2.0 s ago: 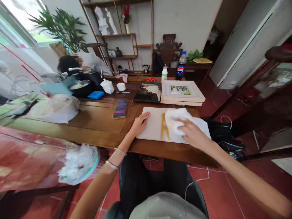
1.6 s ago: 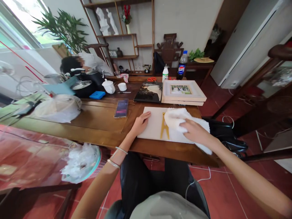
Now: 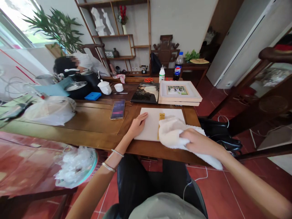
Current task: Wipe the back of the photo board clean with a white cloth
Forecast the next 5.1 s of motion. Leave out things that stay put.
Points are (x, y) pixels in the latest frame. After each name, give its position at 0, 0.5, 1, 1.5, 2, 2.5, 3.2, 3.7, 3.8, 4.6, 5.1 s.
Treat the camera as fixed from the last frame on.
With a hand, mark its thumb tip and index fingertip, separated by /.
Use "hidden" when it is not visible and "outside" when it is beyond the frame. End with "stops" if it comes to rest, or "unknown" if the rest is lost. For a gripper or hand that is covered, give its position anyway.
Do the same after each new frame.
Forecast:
white cloth: (182, 136) (174, 121) (172, 123) (173, 120) (168, 124) (165, 133) (156, 113) (182, 118) (183, 128) (182, 125) (185, 123)
right hand: (189, 142)/(179, 143) (173, 133)/(164, 133) (176, 129)/(166, 127) (172, 131)/(163, 129) (153, 136)/(153, 130) (152, 152)/(151, 146) (142, 113)/(143, 111) (177, 123)/(173, 121) (182, 136)/(174, 134) (181, 138)/(173, 137) (183, 133)/(176, 132)

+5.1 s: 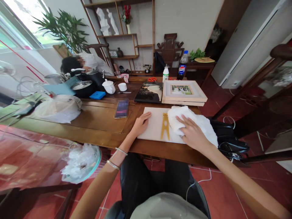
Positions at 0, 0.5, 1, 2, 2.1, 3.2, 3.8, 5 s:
white cloth: (190, 124) (187, 125) (179, 134) (173, 120) (172, 122) (176, 116) (187, 124) (190, 132)
right hand: (187, 133)/(179, 133) (169, 131)/(170, 128) (170, 152)/(165, 148) (162, 128)/(158, 123) (160, 132)/(156, 127) (169, 117)/(166, 115) (190, 136)/(182, 137) (179, 141)/(173, 137)

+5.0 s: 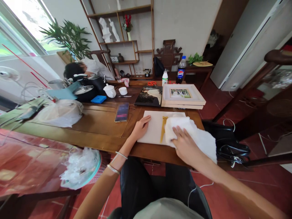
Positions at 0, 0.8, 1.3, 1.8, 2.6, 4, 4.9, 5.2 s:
white cloth: (189, 135) (176, 122) (175, 129) (172, 139) (170, 135) (190, 140) (188, 129) (180, 122)
right hand: (179, 145)/(172, 140) (171, 134)/(164, 131) (163, 140)/(160, 136) (158, 158)/(155, 152) (162, 152)/(156, 146) (197, 157)/(186, 158) (176, 134)/(176, 135) (171, 129)/(165, 125)

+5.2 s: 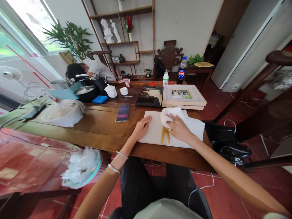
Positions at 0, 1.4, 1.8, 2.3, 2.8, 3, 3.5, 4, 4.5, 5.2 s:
white cloth: (181, 122) (174, 125) (160, 116) (189, 132) (185, 120) (188, 130) (189, 114) (177, 124) (175, 122) (172, 119)
right hand: (172, 129)/(166, 125) (162, 126)/(161, 126) (149, 114)/(151, 115) (193, 145)/(187, 146) (181, 126)/(176, 125) (183, 141)/(175, 138) (190, 130)/(184, 131) (167, 133)/(162, 129) (163, 128)/(159, 122) (165, 125)/(159, 122)

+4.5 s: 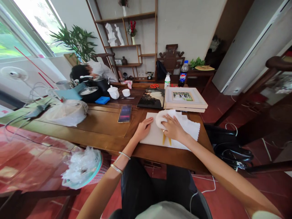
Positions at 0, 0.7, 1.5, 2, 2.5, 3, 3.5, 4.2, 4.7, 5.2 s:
white cloth: (177, 124) (173, 121) (191, 129) (190, 126) (191, 140) (178, 125) (180, 126) (180, 133) (179, 127) (176, 125)
right hand: (165, 130)/(161, 124) (166, 126)/(160, 124) (187, 139)/(181, 138) (183, 130)/(178, 127) (190, 155)/(181, 152) (168, 135)/(162, 130) (182, 140)/(173, 138) (177, 147)/(172, 144) (175, 138)/(166, 131) (169, 134)/(161, 129)

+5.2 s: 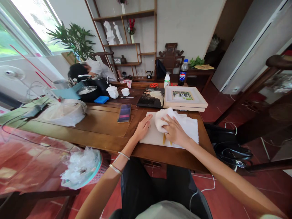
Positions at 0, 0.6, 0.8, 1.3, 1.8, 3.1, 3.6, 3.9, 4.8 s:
white cloth: (176, 124) (174, 132) (177, 121) (171, 118) (192, 144) (165, 140) (175, 120) (157, 111) (187, 133)
left hand: (150, 121)/(154, 116) (152, 125)/(156, 120) (152, 125)/(157, 121) (152, 125)/(157, 121) (152, 125)/(157, 121) (150, 120)/(155, 117) (154, 126)/(156, 120) stops
right hand: (169, 133)/(161, 128) (178, 139)/(169, 138) (170, 121)/(164, 120) (167, 121)/(162, 118) (192, 162)/(181, 159) (163, 156)/(156, 157) (171, 121)/(169, 118) (156, 116)/(149, 114) (200, 150)/(187, 149)

